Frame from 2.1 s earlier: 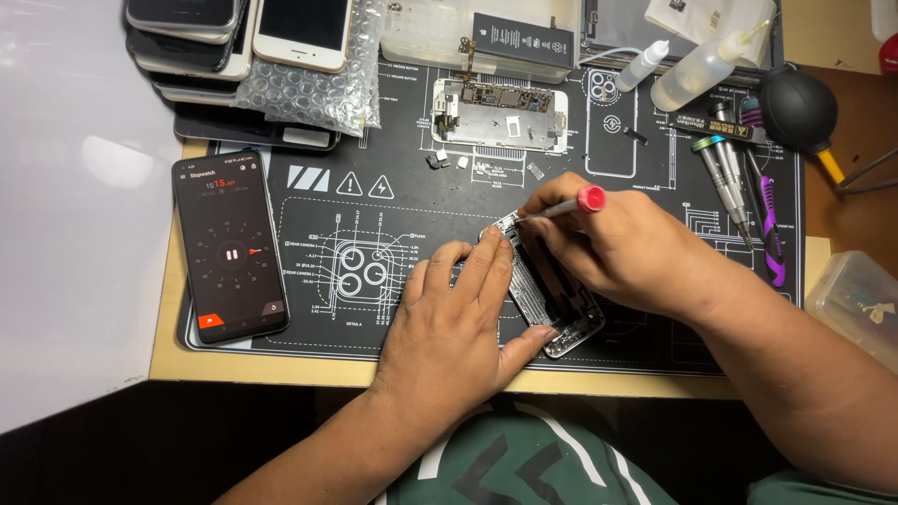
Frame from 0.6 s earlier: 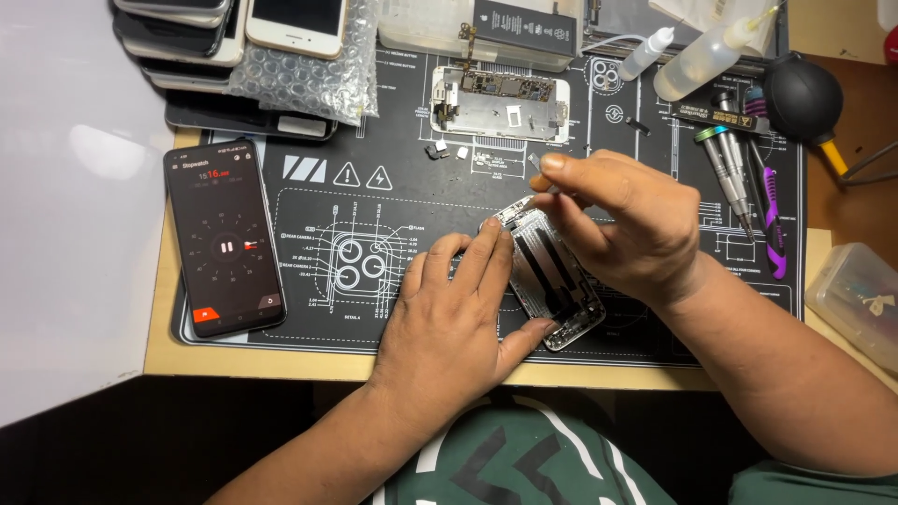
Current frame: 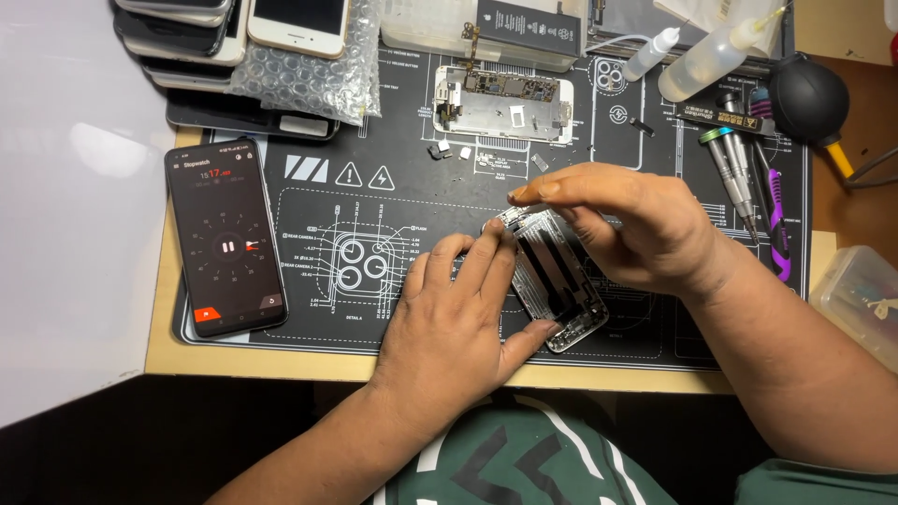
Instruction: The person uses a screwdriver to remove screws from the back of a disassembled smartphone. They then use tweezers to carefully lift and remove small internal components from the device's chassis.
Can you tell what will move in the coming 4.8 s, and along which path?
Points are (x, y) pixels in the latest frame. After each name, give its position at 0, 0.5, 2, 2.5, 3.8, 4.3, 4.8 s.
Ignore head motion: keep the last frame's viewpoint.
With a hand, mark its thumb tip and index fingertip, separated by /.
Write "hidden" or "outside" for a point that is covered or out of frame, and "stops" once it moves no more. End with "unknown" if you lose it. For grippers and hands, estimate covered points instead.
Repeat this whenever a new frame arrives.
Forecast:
red-capped silver screwdriver: (544, 198) (543, 199) (567, 180) (500, 175) (598, 219) (595, 218) (589, 222)
left hand: (556, 320)/(510, 232) (558, 319)/(508, 233) (556, 322)/(510, 237) (552, 321)/(496, 277) (521, 266)/(512, 235) (509, 259)/(510, 236) (510, 262)/(510, 236)
right hand: (573, 208)/(548, 192) (550, 189)/(562, 155) (557, 197)/(628, 125) (476, 191)/(479, 169) (574, 232)/(575, 223) stops

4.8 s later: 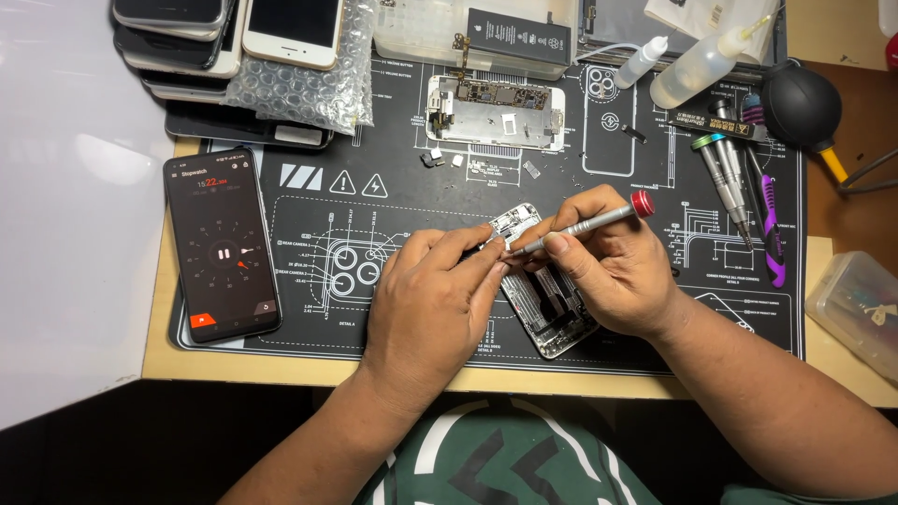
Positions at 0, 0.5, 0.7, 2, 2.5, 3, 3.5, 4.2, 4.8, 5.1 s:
red-capped silver screwdriver: (578, 229) (591, 207) (566, 209) (514, 193) (521, 197) (534, 202) (524, 193) (506, 210) (625, 149) (654, 177)
left hand: (502, 269)/(502, 242) (510, 274)/(500, 245) (509, 273)/(502, 244) (509, 273)/(506, 245) (510, 276)/(506, 245) (513, 277)/(503, 245) (515, 272)/(505, 245) (508, 278)/(497, 258) (519, 284)/(509, 233) (511, 275)/(506, 245)
right hand: (557, 241)/(558, 232) (562, 219)/(568, 205) (539, 222)/(543, 205) (531, 198)/(527, 158) (510, 213)/(527, 156) (526, 196)/(534, 158) (518, 184)/(516, 149) (509, 213)/(492, 174) (617, 176)/(645, 67) (651, 201)/(630, 132)

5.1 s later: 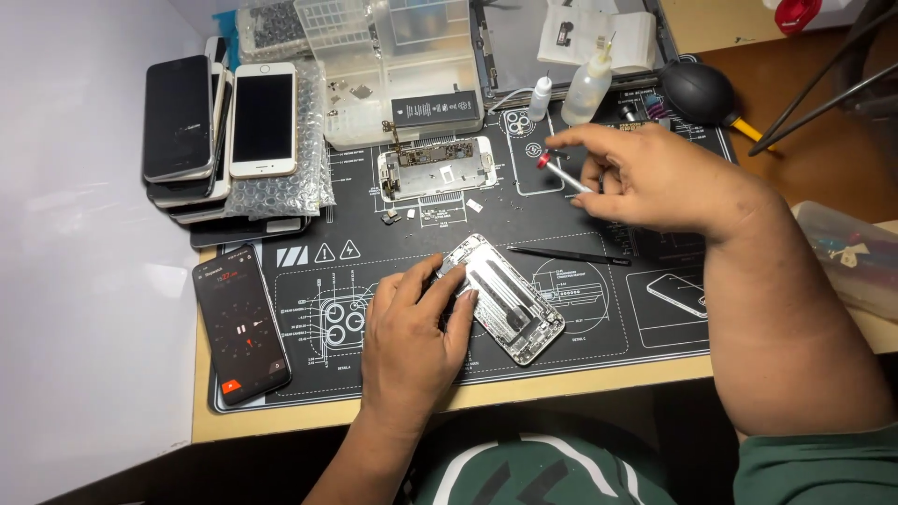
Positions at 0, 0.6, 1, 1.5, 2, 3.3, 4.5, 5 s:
red-capped silver screwdriver: (577, 185) (578, 192) (565, 190) (562, 189) (573, 191) (451, 231) (489, 217) (489, 217)
right hand: (582, 206)/(548, 155) (579, 206)/(567, 181) (560, 203)/(562, 187) (558, 262)/(577, 254) (575, 197)/(599, 186) (435, 236)/(428, 234) (465, 225)/(480, 236) (465, 223)/(480, 233)

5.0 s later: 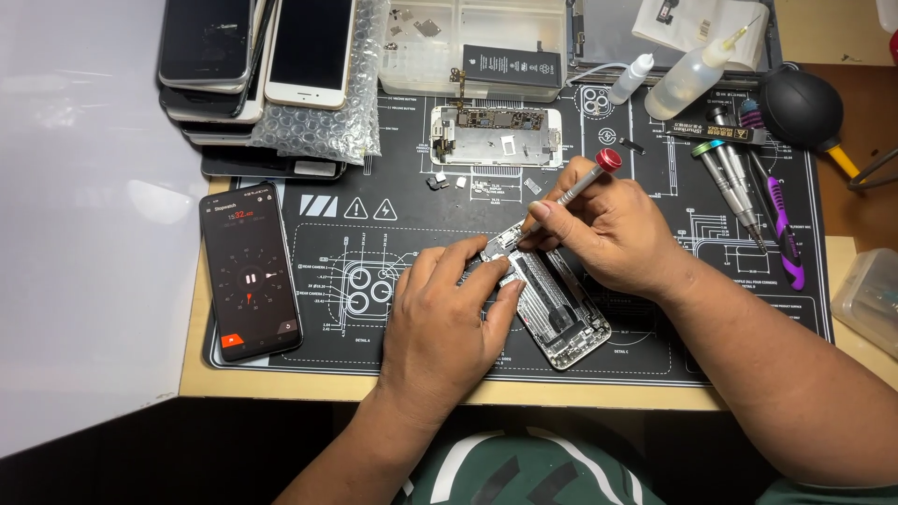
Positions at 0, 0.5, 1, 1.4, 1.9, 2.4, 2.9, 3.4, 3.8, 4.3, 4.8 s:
red-capped silver screwdriver: (564, 201) (565, 201) (564, 207) (559, 229) (541, 232) (534, 241) (538, 236) (544, 234) (658, 202) (658, 201) (668, 215)
open silver phone chassis: (547, 297) (547, 296) (546, 297) (547, 298) (548, 299) (548, 297) (549, 296) (547, 296) (549, 293) (545, 296) (495, 299)
left hand: (514, 283)/(505, 267) (514, 283)/(505, 267) (513, 284)/(505, 265) (510, 285)/(505, 267) (514, 285)/(506, 265) (515, 285)/(507, 264) (515, 285)/(508, 262) (515, 285)/(505, 262) (521, 292)/(506, 263) (517, 295)/(496, 237) (465, 266)/(497, 190)
right hand: (533, 202)/(543, 216) (533, 203)/(543, 217) (535, 210)/(544, 220) (525, 235)/(530, 230) (524, 251)/(546, 220) (540, 231)/(529, 200) (546, 226)/(535, 185) (543, 231)/(543, 179) (636, 212)/(618, 160) (638, 205)/(618, 161) (631, 145)/(633, 140)

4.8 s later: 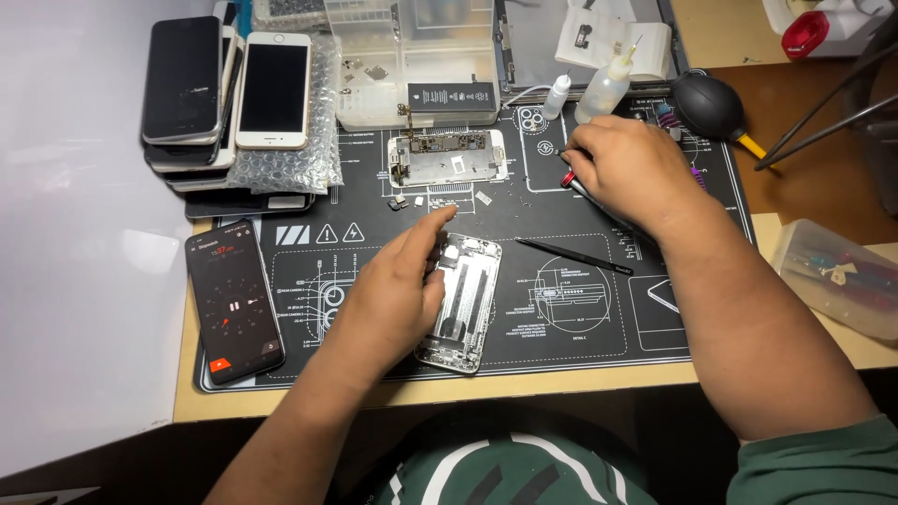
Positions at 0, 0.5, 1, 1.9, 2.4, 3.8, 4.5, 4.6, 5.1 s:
small dark metal bracket: (564, 154) (501, 229) (471, 243) (452, 239) (451, 243) (466, 254) hidden hidden hidden
left hand: (430, 277)/(449, 205) (443, 275)/(443, 218) (446, 258)/(449, 225) (457, 250)/(452, 234) (446, 250)/(444, 225) (455, 261)/(456, 258) (463, 272)/(473, 263) (470, 279)/(476, 258) (477, 278)/(482, 257)
right hand: (572, 156)/(574, 151) (517, 230)/(515, 225) (490, 234)/(474, 220) (475, 248)/(461, 226) (477, 248)/(471, 245) (494, 262)/(500, 260) (522, 212)/(508, 209) (539, 197)/(534, 192) (545, 202)/(553, 203)

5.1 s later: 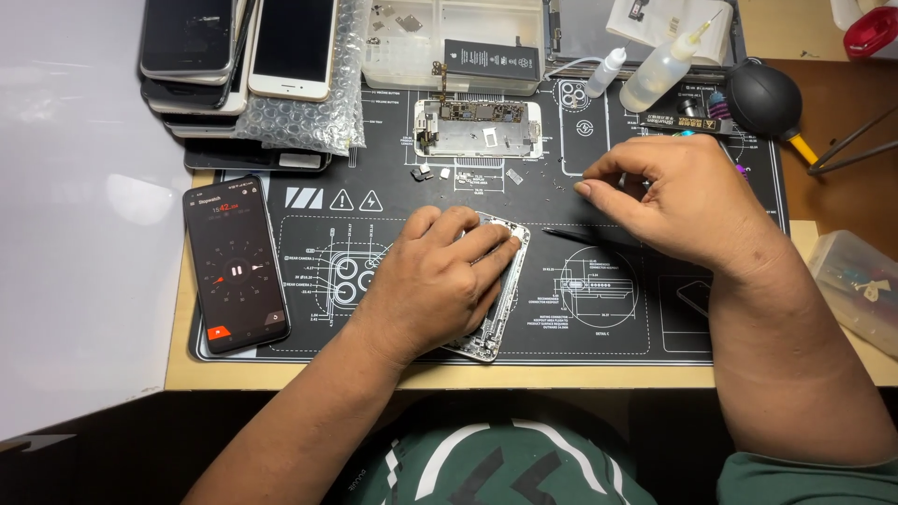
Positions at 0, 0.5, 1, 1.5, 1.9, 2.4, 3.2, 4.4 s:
red-capped silver screwdriver: (636, 196) (636, 196) (636, 196) (636, 196) (636, 196) (643, 191) (680, 84) (618, 125)
left hand: (506, 263)/(514, 241) (509, 258)/(514, 246) (495, 249)/(508, 248) (492, 255)/(510, 252) (480, 254)/(504, 251) (506, 272)/(518, 243) (531, 288)/(515, 243) (521, 278)/(515, 248)
right hand: (585, 187)/(593, 189) (583, 189)/(591, 186) (584, 188)/(592, 180) (574, 193)/(579, 180) (608, 253)/(635, 233) (631, 203)/(659, 212) (624, 114)/(632, 101) (583, 152)/(576, 146)

